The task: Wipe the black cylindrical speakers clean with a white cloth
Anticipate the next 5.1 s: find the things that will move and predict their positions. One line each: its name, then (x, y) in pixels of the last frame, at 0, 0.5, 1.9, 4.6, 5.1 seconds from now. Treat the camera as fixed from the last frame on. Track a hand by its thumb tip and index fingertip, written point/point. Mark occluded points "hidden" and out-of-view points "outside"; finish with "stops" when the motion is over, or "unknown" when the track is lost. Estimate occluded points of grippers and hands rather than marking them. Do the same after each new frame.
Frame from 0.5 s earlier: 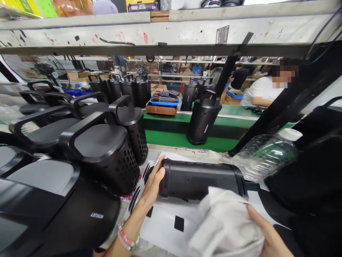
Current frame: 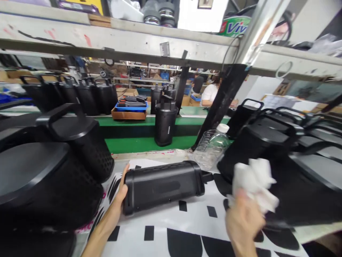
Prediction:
black cylindrical speaker: (165, 186) (167, 185) (172, 191) (177, 208) (156, 200)
white cloth: (254, 184) (229, 206) (217, 181) (226, 160) (198, 154)
left hand: (125, 182)/(128, 166) (138, 214)/(135, 173) (136, 228)/(126, 176) (143, 229)/(137, 192) (159, 210)/(126, 159)
right hand: (219, 178)/(218, 172) (240, 202)/(228, 197) (218, 169)/(212, 179) (238, 148)/(233, 164) (204, 125)/(207, 145)

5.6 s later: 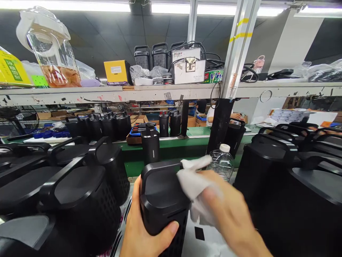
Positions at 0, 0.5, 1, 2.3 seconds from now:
black cylindrical speaker: (165, 207) (172, 205) (196, 214) (199, 195)
white cloth: (197, 187) (207, 196) (200, 168) hidden
left hand: (169, 213)/(141, 176) (179, 204)/(149, 171) (197, 235)/(174, 181) (140, 191)/(147, 188)
right hand: (200, 184)/(192, 195) (219, 188)/(201, 190) (212, 163)/(199, 172) unknown

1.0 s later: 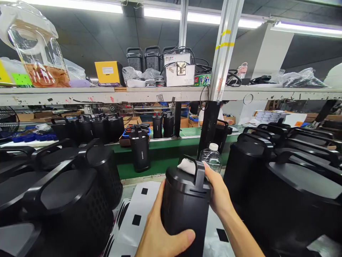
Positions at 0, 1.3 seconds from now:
black cylindrical speaker: (186, 211) (190, 194)
left hand: (187, 231)/(166, 181) (132, 193)/(140, 190)

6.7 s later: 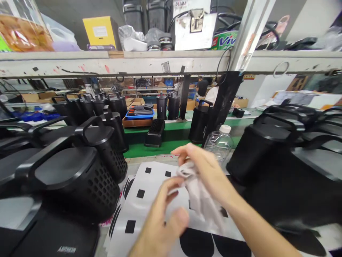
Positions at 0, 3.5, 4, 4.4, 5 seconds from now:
white cloth: (200, 194) (205, 103) (209, 177) (200, 177) (200, 177)
black cylindrical speaker: (200, 124) (181, 127) (155, 159) (169, 162) (166, 166)
right hand: (188, 142)/(175, 154) (195, 101)/(198, 101) (217, 174)/(217, 181) (198, 233)/(193, 213) (198, 195)/(201, 191)

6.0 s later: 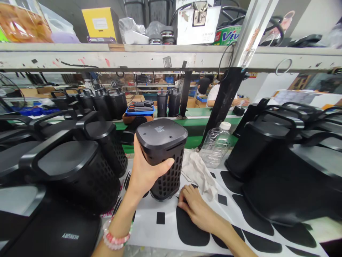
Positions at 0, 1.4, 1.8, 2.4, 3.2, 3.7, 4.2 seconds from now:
black cylindrical speaker: (163, 157) (183, 177) (172, 178) (177, 175) stops
black adhesive pad with square cutout: (192, 226) (253, 167) (219, 180) (190, 179) (183, 176) (182, 175) (180, 173)
left hand: (175, 156)/(150, 129) (182, 207)/(160, 156) (178, 205)/(163, 153) (180, 204)/(160, 146) (178, 201)/(158, 147) (180, 204)/(158, 146) (181, 204)/(159, 146)
right hand: (182, 201)/(182, 206) (264, 179)/(292, 163) (240, 173)/(243, 159) (216, 171)/(218, 159) (209, 168)/(212, 158) (207, 167)/(210, 158) (206, 166)/(208, 158)

